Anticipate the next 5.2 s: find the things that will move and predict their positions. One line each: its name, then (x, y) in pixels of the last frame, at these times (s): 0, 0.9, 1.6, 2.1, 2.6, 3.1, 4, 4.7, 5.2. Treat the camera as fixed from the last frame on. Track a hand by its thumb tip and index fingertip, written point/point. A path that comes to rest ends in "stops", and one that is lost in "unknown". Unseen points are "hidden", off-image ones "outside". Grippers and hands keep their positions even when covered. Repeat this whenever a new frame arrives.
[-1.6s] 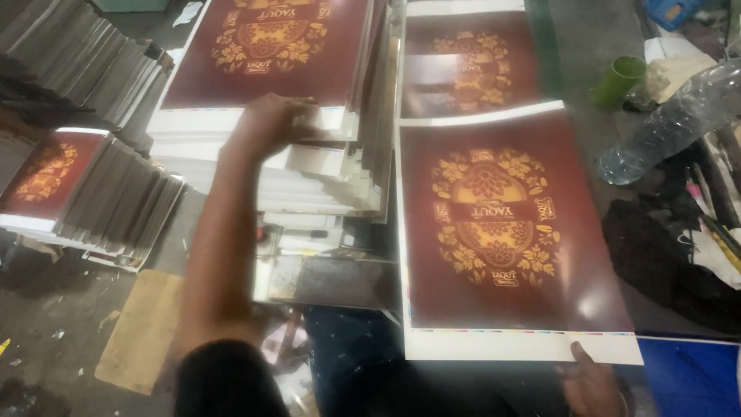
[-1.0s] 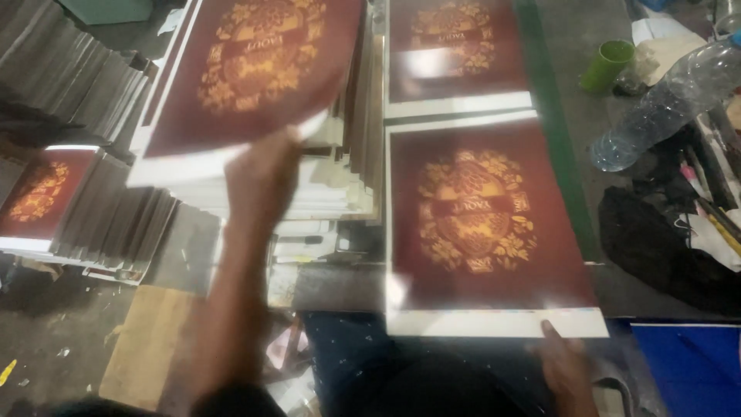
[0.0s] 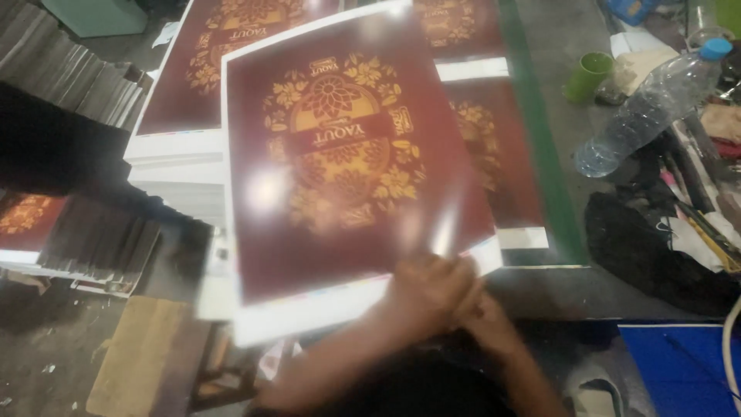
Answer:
red and gold printed sheet: (342, 139) (455, 174) (464, 193) (454, 191) (435, 174) (415, 12) stops
red and gold printed sheet: (226, 41) (226, 41) (248, 27) (250, 42) (248, 77) (253, 105) (442, 176) (465, 193) (457, 193)
red and gold printed sheet: hidden hidden hidden hidden (220, 31) (220, 31) (220, 31) (251, 26) (265, 46)
left hand: (479, 291)/(466, 283) (322, 147)/(316, 138) (287, 134)/(281, 118) (273, 100)/(277, 115) (356, 200)/(354, 198) (451, 268)/(438, 256) (351, 164)/(348, 164) (299, 125)/(298, 109) (305, 136)/(305, 148)
right hand: (457, 303)/(455, 286) (537, 321)/(534, 313) (544, 328)/(543, 314) (529, 328)/(524, 322) (495, 279)/(491, 280) (480, 286)/(478, 273) (531, 330)/(527, 321) (547, 324)/(549, 314) (533, 323)/(531, 319)

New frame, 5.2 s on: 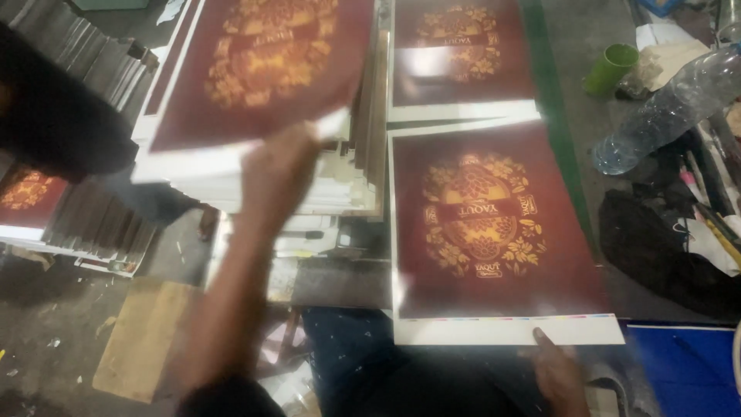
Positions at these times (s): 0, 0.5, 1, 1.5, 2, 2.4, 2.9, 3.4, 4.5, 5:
red and gold printed sheet: (480, 212) (460, 186) (456, 52) stops
red and gold printed sheet: (272, 41) (262, 86) (300, 185) (373, 178) (469, 184) (493, 201) (489, 212) (471, 203) (444, 18) (444, 18)
red and gold printed sheet: hidden (224, 25) (224, 25) (224, 25) (224, 25) (224, 25) (253, 14) (263, 75) (382, 144) (484, 170)
left hand: (312, 132)/(312, 146) (365, 203)/(356, 196) (461, 289)/(447, 277) (488, 315)/(486, 297) (326, 146)/(301, 110) (317, 145)/(300, 103) (252, 66)/(253, 83) (350, 168)/(347, 177) (528, 306)/(510, 292) (376, 181)/(375, 172)
right hand: (538, 328)/(536, 323) (508, 274)/(508, 271) (488, 300)/(489, 280) (479, 299)/(476, 291) (547, 318)/(548, 304) (562, 329)/(558, 320) (555, 331)/(557, 320) (522, 312)/(524, 307) (469, 293)/(465, 294) (542, 318)/(533, 310)

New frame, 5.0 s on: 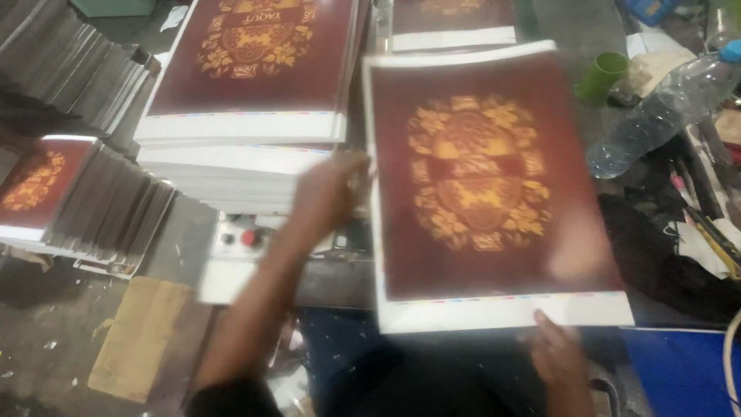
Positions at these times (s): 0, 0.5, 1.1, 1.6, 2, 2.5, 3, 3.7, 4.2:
red and gold printed sheet: (478, 168) (493, 193) (484, 195) (451, 179) (450, 2) stops
red and gold printed sheet: (261, 21) (261, 21) (268, 14) (275, 32) (256, 70) (364, 139) (432, 163) (489, 186) (486, 191)
red and gold printed sheet: hidden hidden hidden hidden (240, 30) (240, 30) (240, 30) (240, 30) (273, 11)
left hand: (376, 179)/(375, 171) (313, 141)/(301, 113) (294, 118)/(293, 105) (315, 131)/(318, 142) (381, 214)/(384, 207) (494, 294)/(492, 281) (411, 228)/(411, 201) (323, 135)/(312, 106) (277, 73)/(280, 96)
right hand: (536, 316)/(527, 310) (560, 329)/(560, 318) (553, 330)/(552, 322) (513, 307)/(516, 300) (514, 278)/(507, 278) (454, 290)/(455, 275) (518, 306)/(510, 302) (558, 325)/(561, 308) (548, 325)/(548, 320)

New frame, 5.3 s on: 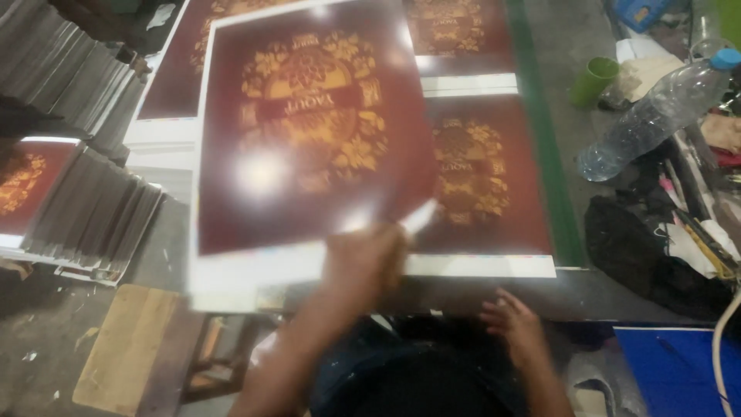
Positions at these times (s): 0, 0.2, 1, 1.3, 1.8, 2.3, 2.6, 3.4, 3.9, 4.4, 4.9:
red and gold printed sheet: hidden (355, 145) (423, 176) (477, 178) (489, 196) (482, 199) (468, 192) (454, 43) stops
red and gold printed sheet: (183, 60) (183, 60) (183, 60) (183, 60) (183, 60) (262, 17) (285, 46) (303, 89) (367, 153) (455, 173) (495, 194)
left hand: (401, 238)/(394, 235) (490, 299)/(474, 279) (443, 285)/(442, 261) (334, 164)/(331, 148) (316, 141)/(299, 99) (267, 76)/(269, 89) (311, 143)/(312, 159) (395, 219)/(390, 221) (510, 300)/(495, 279) (339, 145)/(334, 136) (312, 138)/(280, 123)
right hand: (506, 301)/(502, 291) (466, 305)/(466, 281) (513, 315)/(510, 310) (540, 323)/(536, 321) (550, 331)/(549, 321) (545, 330)/(542, 330) (517, 321)/(515, 318) (492, 283)/(495, 274) (451, 298)/(448, 288) (532, 332)/(526, 329) (553, 326)/(557, 312)

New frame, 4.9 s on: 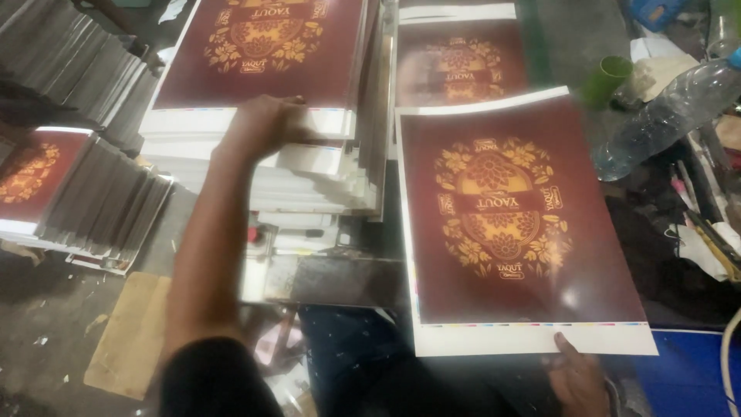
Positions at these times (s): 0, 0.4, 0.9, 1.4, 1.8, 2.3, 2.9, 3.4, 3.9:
red and gold printed sheet: (501, 203) (491, 210) (473, 206) (463, 172) (466, 63) stops
red and gold printed sheet: (271, 16) (267, 18) (301, 65) (283, 83) (344, 127) (397, 155) (496, 193) (496, 210) (481, 213)
red and gold printed sheet: hidden hidden (175, 62) (175, 62) (175, 62) (175, 62) (175, 62) (277, 18) (299, 61)
left hand: (316, 141)/(284, 125) (269, 79)/(275, 89) (355, 175)/(350, 190) (365, 187)/(358, 196) (470, 260)/(465, 253) (488, 303)/(481, 288) (332, 145)/(315, 99) (298, 106)/(300, 104) (347, 165)/(340, 175)
right hand: (558, 335)/(562, 321) (552, 336)/(556, 320) (520, 320)/(519, 316) (507, 271)/(502, 270) (470, 290)/(472, 273) (480, 298)/(475, 299) (557, 335)/(553, 323) (550, 340)/(552, 328) (523, 332)/(522, 325)

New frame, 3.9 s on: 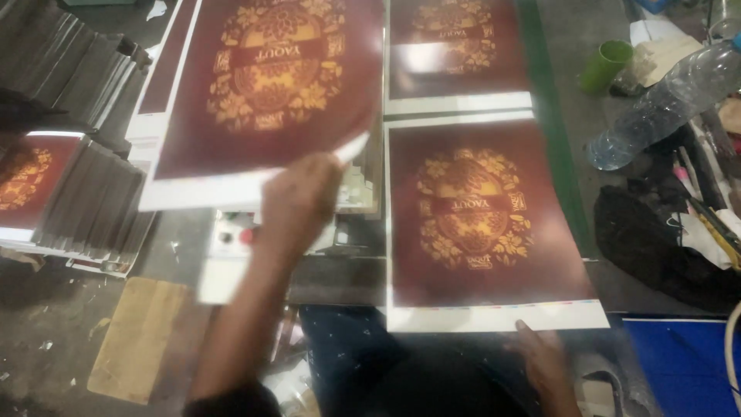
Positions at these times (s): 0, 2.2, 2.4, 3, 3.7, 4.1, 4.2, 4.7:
red and gold printed sheet: (475, 205) (423, 67) stops
red and gold printed sheet: (278, 56) (487, 191) (478, 203) (468, 219) (452, 194) (436, 169) stops
red and gold printed sheet: hidden (241, 29) (241, 29) (262, 76) (270, 101) (267, 108) (279, 119) (340, 150)
left hand: (337, 160)/(330, 172) (319, 151)/(292, 133) (313, 149)/(289, 141) (300, 186)/(300, 193) (312, 232)/(315, 235) (329, 243)/(329, 241) (368, 257)/(367, 253) (464, 300)/(452, 282)
right hand: (522, 322)/(522, 314) (546, 316)/(543, 304) (537, 337)/(537, 323) (522, 328)/(527, 316) (493, 280)/(494, 274) (493, 269)/(487, 266) (480, 274)/(477, 266) (472, 288)/(466, 285)

